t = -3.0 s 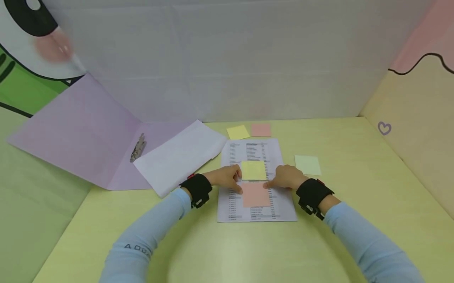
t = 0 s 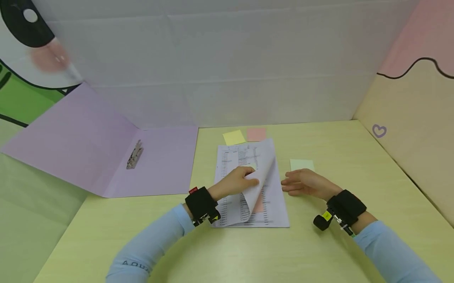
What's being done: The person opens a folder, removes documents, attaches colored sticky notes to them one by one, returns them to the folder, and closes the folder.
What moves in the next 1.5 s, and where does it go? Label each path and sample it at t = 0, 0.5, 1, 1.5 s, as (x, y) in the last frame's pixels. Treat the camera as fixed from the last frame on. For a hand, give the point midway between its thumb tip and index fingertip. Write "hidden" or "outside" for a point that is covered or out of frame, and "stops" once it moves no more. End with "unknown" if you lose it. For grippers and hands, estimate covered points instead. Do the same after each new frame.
left hand: (253, 180) (261, 190) (224, 202) (224, 202)
right hand: (280, 176) (279, 178) (276, 180) (261, 187)

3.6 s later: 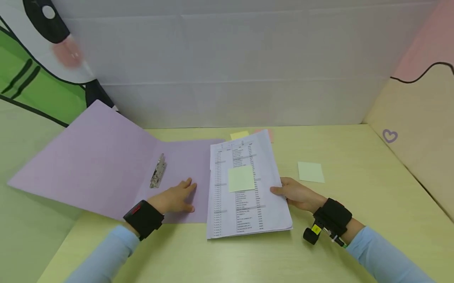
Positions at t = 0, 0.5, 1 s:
printed sheet with green sticky note: (246, 186) (225, 185) (200, 184)
stack of printed documents: (247, 188) (225, 187) (201, 185)
left hand: (190, 196) (169, 183) (151, 174)
right hand: (260, 187) (237, 186) (213, 185)

